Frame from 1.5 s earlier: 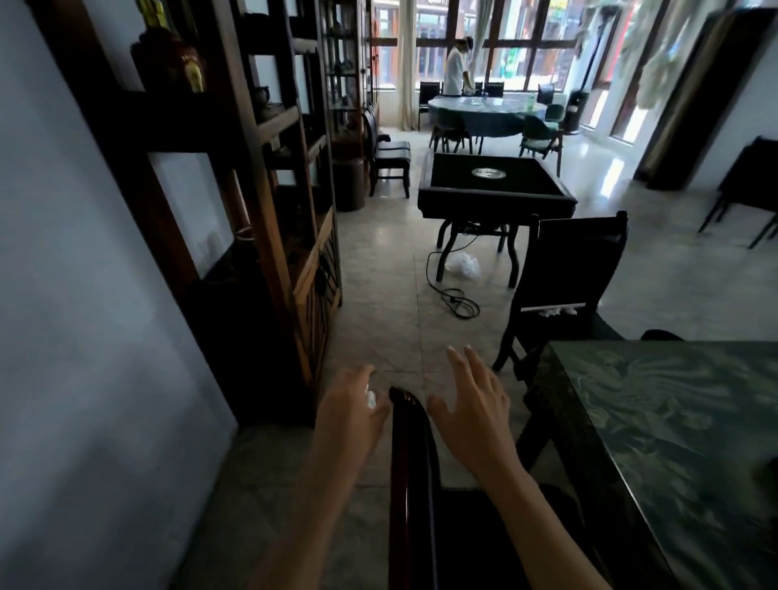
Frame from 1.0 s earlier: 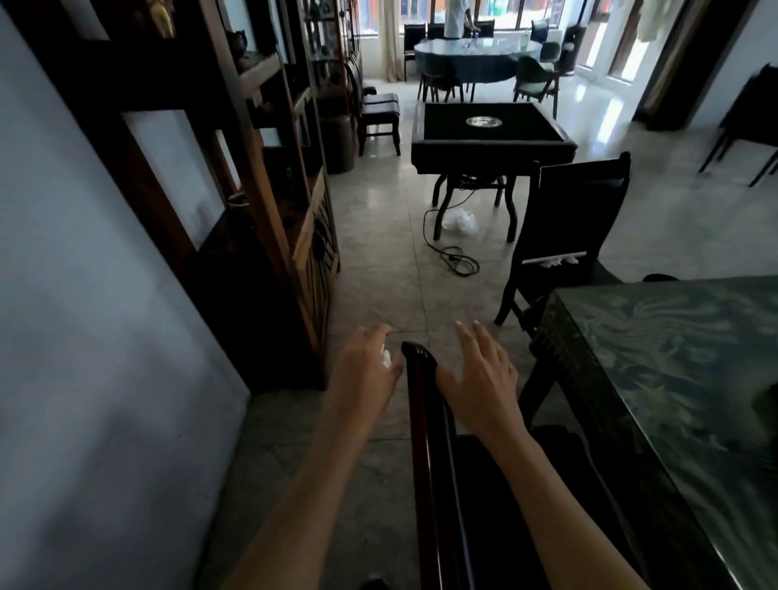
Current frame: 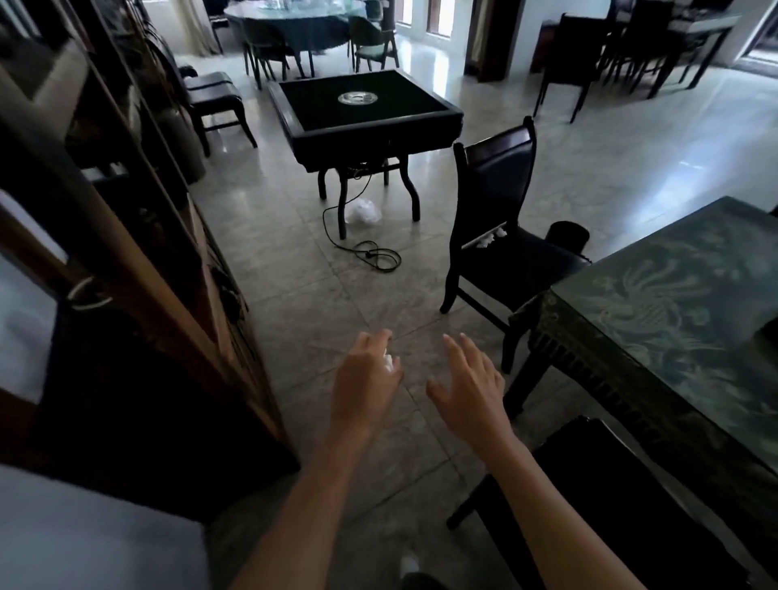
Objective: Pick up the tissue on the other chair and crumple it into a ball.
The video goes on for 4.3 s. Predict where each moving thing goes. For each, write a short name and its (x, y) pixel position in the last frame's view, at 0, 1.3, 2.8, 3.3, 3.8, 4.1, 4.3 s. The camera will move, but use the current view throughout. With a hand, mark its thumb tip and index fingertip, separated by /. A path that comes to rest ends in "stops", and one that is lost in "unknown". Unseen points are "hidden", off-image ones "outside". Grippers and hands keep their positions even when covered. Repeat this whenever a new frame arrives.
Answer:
white crumpled tissue wad: (389, 361) (451, 174) (500, 214) (484, 230) (480, 239) stops
loosely crumpled white tissue: (484, 242) (484, 242) (484, 242) (484, 242) (490, 246) (501, 247) (502, 240)
left hand: (394, 360)/(390, 335) (455, 173)/(459, 164) (506, 215)/(505, 210) (491, 230)/(488, 227) (486, 235)/(483, 237) stops
right hand: (427, 377)/(449, 333) (475, 182)/(497, 172) (508, 225)/(521, 220) (485, 244)/(495, 231) (492, 247)/(492, 244) (503, 247)/(502, 243) (504, 239)/(504, 237)

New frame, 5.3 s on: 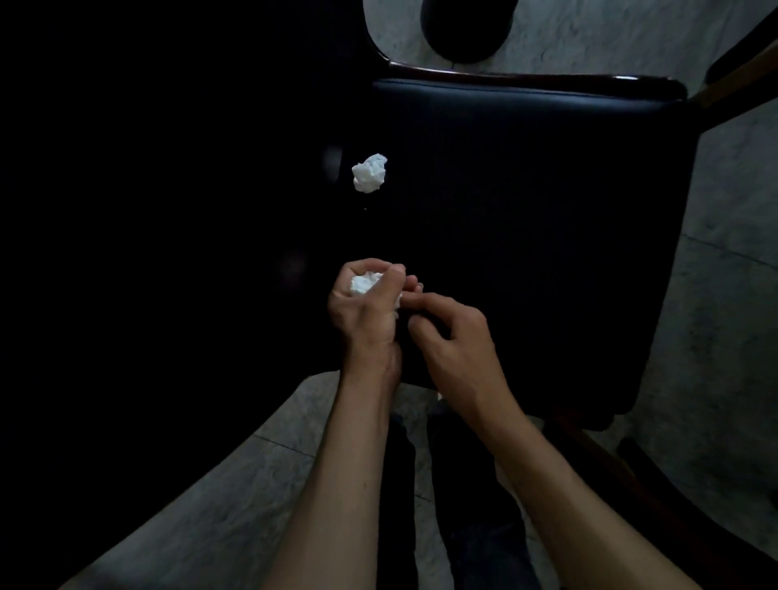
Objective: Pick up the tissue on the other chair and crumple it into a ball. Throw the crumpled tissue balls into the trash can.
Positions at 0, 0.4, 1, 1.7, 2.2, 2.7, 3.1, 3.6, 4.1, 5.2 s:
white crumpled tissue wad: (367, 285) (364, 266) (371, 246) (374, 248) (377, 270) (339, 257) hidden hidden hidden hidden
small white tissue ball: (370, 173) (370, 173) (363, 183) (411, 201) (428, 234) (486, 196) hidden hidden hidden hidden
left hand: (403, 271)/(393, 268) (387, 251)/(383, 252) (384, 236)/(383, 238) (390, 235)/(389, 238) (396, 259)/(394, 264) (400, 228)/(370, 217) unknown
right hand: (412, 313)/(392, 292) (429, 245)/(439, 215) (364, 188)/(350, 167) (421, 202)/(410, 187) (421, 229)/(420, 207) (486, 188)/(477, 155) unknown

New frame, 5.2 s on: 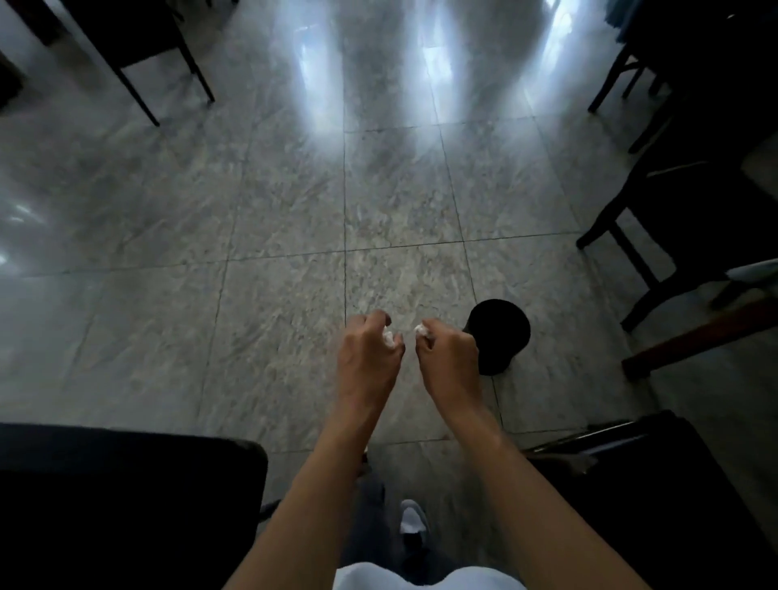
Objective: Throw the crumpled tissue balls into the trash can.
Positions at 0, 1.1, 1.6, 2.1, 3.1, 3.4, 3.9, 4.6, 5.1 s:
white crumpled tissue wad: (389, 337) (540, 198) (582, 209) (559, 250) (505, 319) (501, 322) (496, 327) hidden hidden
small white tissue ball: (422, 330) (557, 220) (597, 233) (563, 276) (505, 334) (500, 338) (495, 342) hidden hidden
left hand: (395, 338)/(387, 325) (548, 201)/(551, 193) (591, 213)/(597, 208) (565, 255)/(572, 252) (508, 325)/(509, 320) (505, 328)/(504, 324) (499, 331)/(501, 328) (500, 325)/(503, 318) (535, 290)/(547, 282)
right hand: (424, 329)/(421, 338) (560, 220)/(549, 224) (600, 231)/(593, 231) (564, 273)/(562, 276) (504, 333)/(507, 334) (501, 336)/(502, 338) (496, 341)/(495, 343) (498, 331)/(501, 337) (536, 301)/(548, 313)

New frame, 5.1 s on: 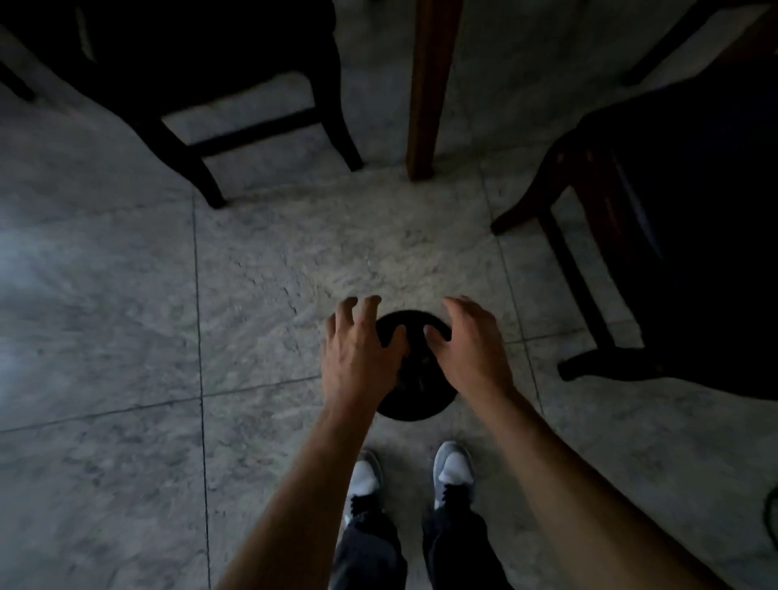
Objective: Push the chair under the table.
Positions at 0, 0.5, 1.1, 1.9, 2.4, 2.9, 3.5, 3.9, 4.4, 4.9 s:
left hand: (401, 327)/(375, 296) (468, 96)/outside unknown
right hand: (426, 326)/(445, 302) (612, 92)/outside unknown

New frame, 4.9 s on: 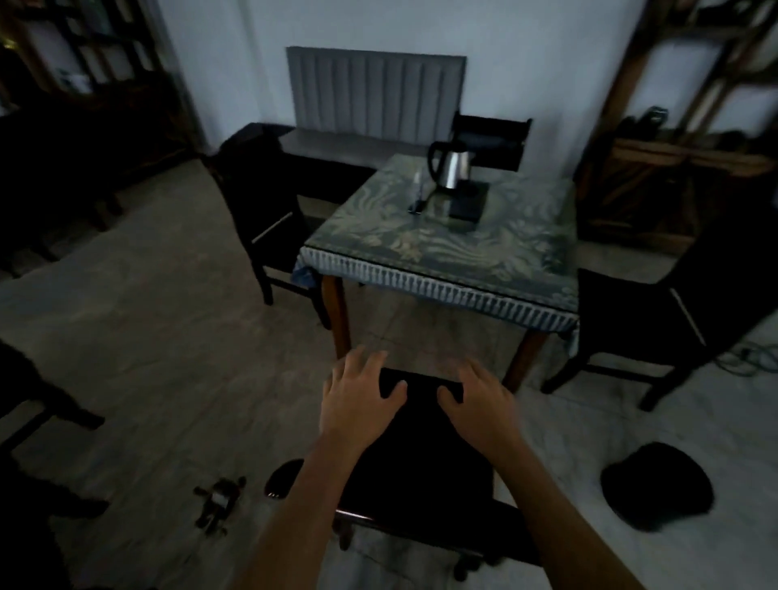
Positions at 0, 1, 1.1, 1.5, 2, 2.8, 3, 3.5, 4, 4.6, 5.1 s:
dark wooden chair with black seat: (419, 462) (419, 462) (419, 462) (418, 459) (416, 459) (390, 440) (390, 438) (390, 433) (396, 403) (406, 366) (412, 340)
left hand: (404, 381)/(384, 351) (342, 498)/(355, 524) (336, 499)/(348, 534) (346, 462)/(370, 466) (366, 480)/(368, 481) (315, 446)/(315, 444) (310, 442)/(317, 439) (311, 435)/(315, 433) (330, 398)/(330, 398) (353, 352)/(352, 356) (366, 325)/(364, 329)
right hand: (440, 384)/(452, 359) (469, 545)/(442, 568) (474, 537)/(443, 552) (489, 503)/(466, 499) (470, 512)/(474, 510) (410, 488)/(415, 484) (409, 488)/(413, 483) (411, 476)/(416, 472) (423, 431)/(426, 432) (437, 381)/(441, 385) (444, 350)/(453, 361)

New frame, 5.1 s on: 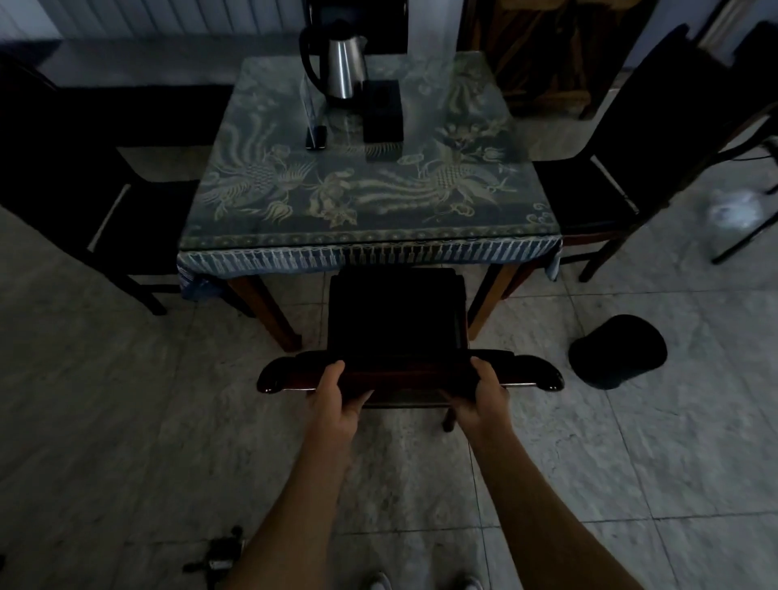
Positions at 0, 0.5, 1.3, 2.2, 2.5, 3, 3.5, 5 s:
dark wooden chair with black seat: (399, 341) (389, 319) (399, 296) (410, 291) (407, 290) (413, 294) stops
left hand: (347, 364)/(341, 363) (348, 336)/(343, 337) (354, 326)/(348, 325) (357, 325)/(355, 322) (357, 323)/(350, 324) (370, 335)/(373, 344) (391, 264)/(368, 234) outside
right hand: (466, 361)/(473, 363) (461, 334)/(467, 337) (464, 321)/(467, 320) (470, 320)/(471, 320) (471, 318)/(471, 320) (463, 329)/(460, 342) (451, 264)/(460, 242) outside

